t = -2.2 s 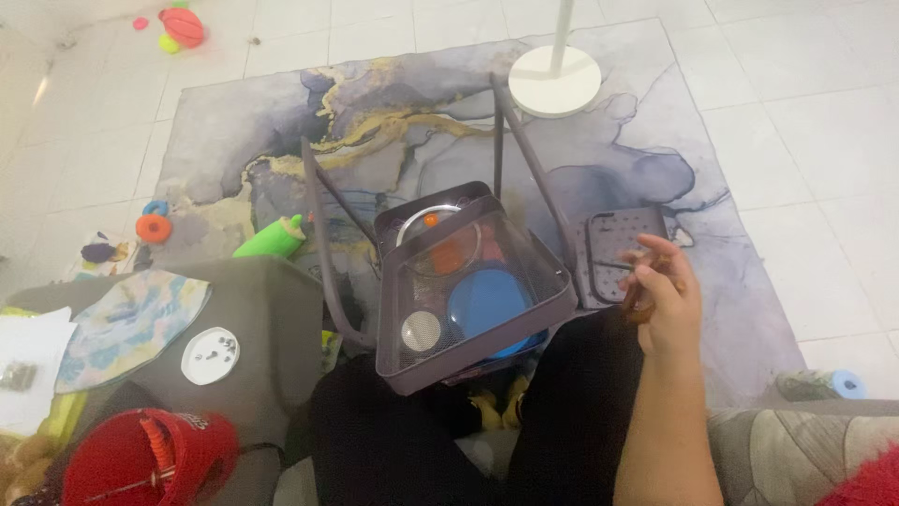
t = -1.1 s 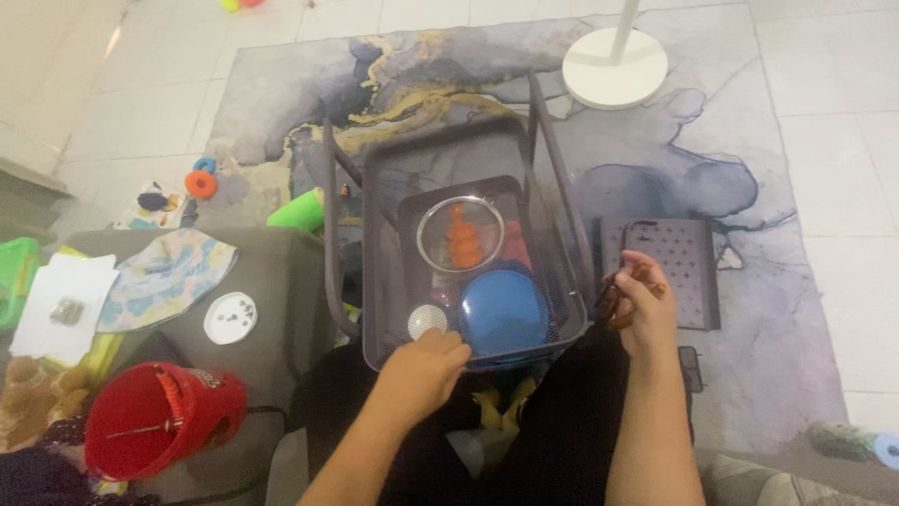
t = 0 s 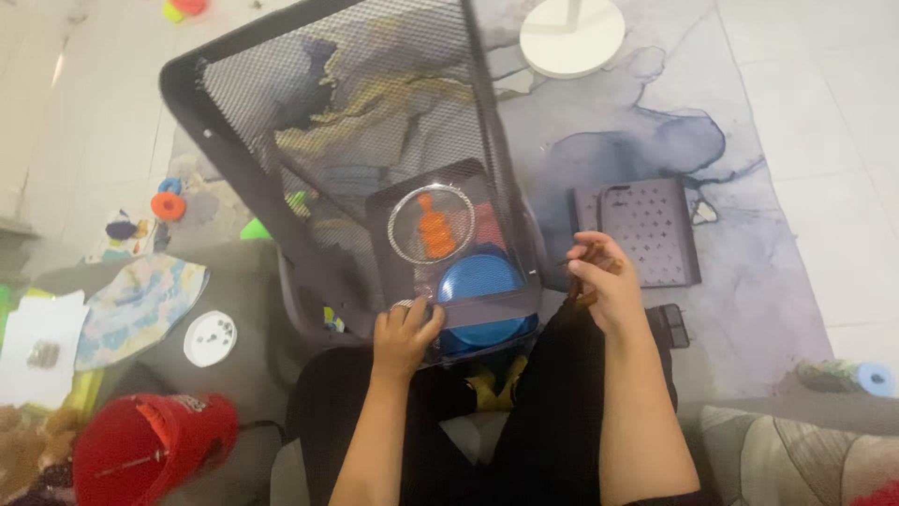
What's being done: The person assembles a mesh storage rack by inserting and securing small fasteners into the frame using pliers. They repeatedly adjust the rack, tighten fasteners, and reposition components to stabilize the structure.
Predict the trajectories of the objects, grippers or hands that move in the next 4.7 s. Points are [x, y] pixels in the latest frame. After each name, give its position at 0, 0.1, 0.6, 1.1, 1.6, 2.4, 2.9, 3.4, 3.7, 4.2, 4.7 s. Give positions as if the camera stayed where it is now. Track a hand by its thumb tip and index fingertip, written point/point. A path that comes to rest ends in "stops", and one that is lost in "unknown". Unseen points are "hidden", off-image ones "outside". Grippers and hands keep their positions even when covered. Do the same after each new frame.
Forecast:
gray-purple mesh basket: [368, 155] [369, 153] [365, 153] [392, 170] [413, 206] [441, 271] [443, 277] [440, 276] [435, 281] [427, 286] [440, 281]
orange-handled pliers: [580, 281] [582, 286] [584, 280] [580, 289] [580, 284] [579, 277] [579, 284] [601, 280] [609, 303] [415, 268] [487, 241]
gray-purple tubular rack frame: [405, 232] [405, 232] [405, 232] [405, 232] [405, 232] [405, 232] [405, 232] [405, 232] [405, 232] [405, 232] [423, 221]
left hand: [428, 318]/[437, 307] [429, 318]/[438, 307] [430, 321]/[449, 305] [427, 331]/[451, 309] [435, 346]/[443, 326] [447, 366]/[439, 320] [477, 367]/[473, 325] [486, 375]/[483, 329] [527, 358]/[517, 286] [441, 290]/[413, 240] [511, 263]/[489, 217]
right hand: [573, 264]/[579, 238] [571, 266]/[578, 239] [565, 269]/[570, 246] [563, 267]/[565, 249] [561, 264]/[566, 244] [559, 260]/[561, 243] [559, 259]/[558, 245] [616, 232]/[608, 232] [682, 282]/[656, 278] [472, 368]/[454, 328] [610, 297]/[598, 277]

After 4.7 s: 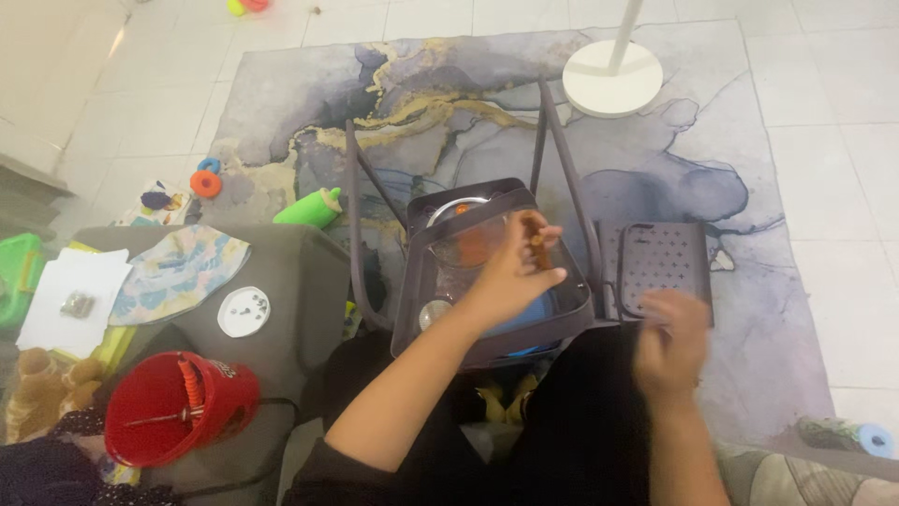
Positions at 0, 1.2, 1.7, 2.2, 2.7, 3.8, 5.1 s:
gray-purple mesh basket: [485, 284] [482, 281] [479, 281] [484, 282] [494, 283] [501, 272] [502, 273]
orange-handled pliers: [537, 250] [533, 240] [560, 241] [556, 245] [568, 245] [574, 242] [568, 235]
gray-purple tubular rack frame: [472, 225] [465, 218] [467, 212] [469, 214] [475, 218] [479, 208] [474, 209]
left hand: [557, 274]/[542, 228] [544, 252]/[540, 222] [583, 253]/[563, 219] [586, 241]/[559, 216] [601, 227]/[576, 221] [601, 217]/[584, 224] [596, 214]/[579, 222]
right hand: [652, 317]/[644, 296] [605, 240]/[610, 222] [640, 309]/[642, 294] [612, 307]/[609, 294] [610, 307]/[609, 294] [603, 305]/[606, 297] [611, 326]/[617, 324]

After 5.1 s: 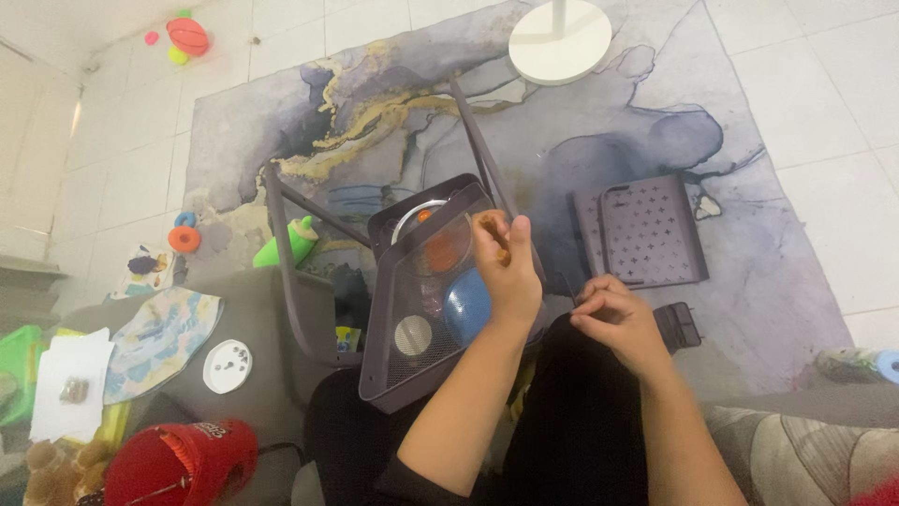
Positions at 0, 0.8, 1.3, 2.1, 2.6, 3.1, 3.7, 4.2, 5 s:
small black hex key: [569, 297] [543, 249] [552, 277] [540, 261] [542, 269] [564, 289] [541, 253] [551, 277] [540, 253]
right hand: [575, 322]/[580, 319] [550, 249]/[539, 244] [567, 293]/[566, 291] [552, 261]/[543, 250] [560, 276]/[555, 275] [581, 331]/[578, 322] [550, 255]/[548, 248] [559, 289]/[562, 290] [552, 251]/[537, 235]

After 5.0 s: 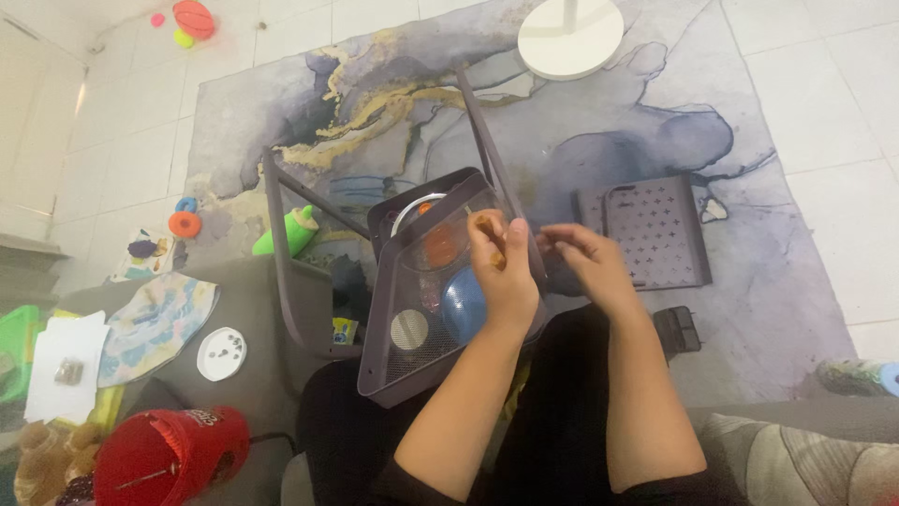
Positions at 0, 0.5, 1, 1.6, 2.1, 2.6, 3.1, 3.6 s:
orange-handled pliers: [496, 243] [494, 244] [495, 246] [487, 247] [488, 251] [465, 258] [456, 287] [437, 299]
small black hex key: [545, 247] [556, 269] [562, 289] [540, 239] [554, 283] stops
left hand: [518, 223]/[504, 230] [517, 223]/[503, 231] [517, 223]/[503, 229] [509, 226]/[496, 232] [511, 229]/[497, 238] [483, 234]/[473, 242] [430, 251]/[425, 260] [406, 268]/[401, 272]
right hand: [557, 246]/[543, 230] [572, 286]/[571, 281] [571, 299]/[589, 293] [558, 241]/[540, 233] [572, 309]/[571, 277] [564, 304]/[558, 271] [557, 284]/[549, 269] [558, 281]/[554, 270]

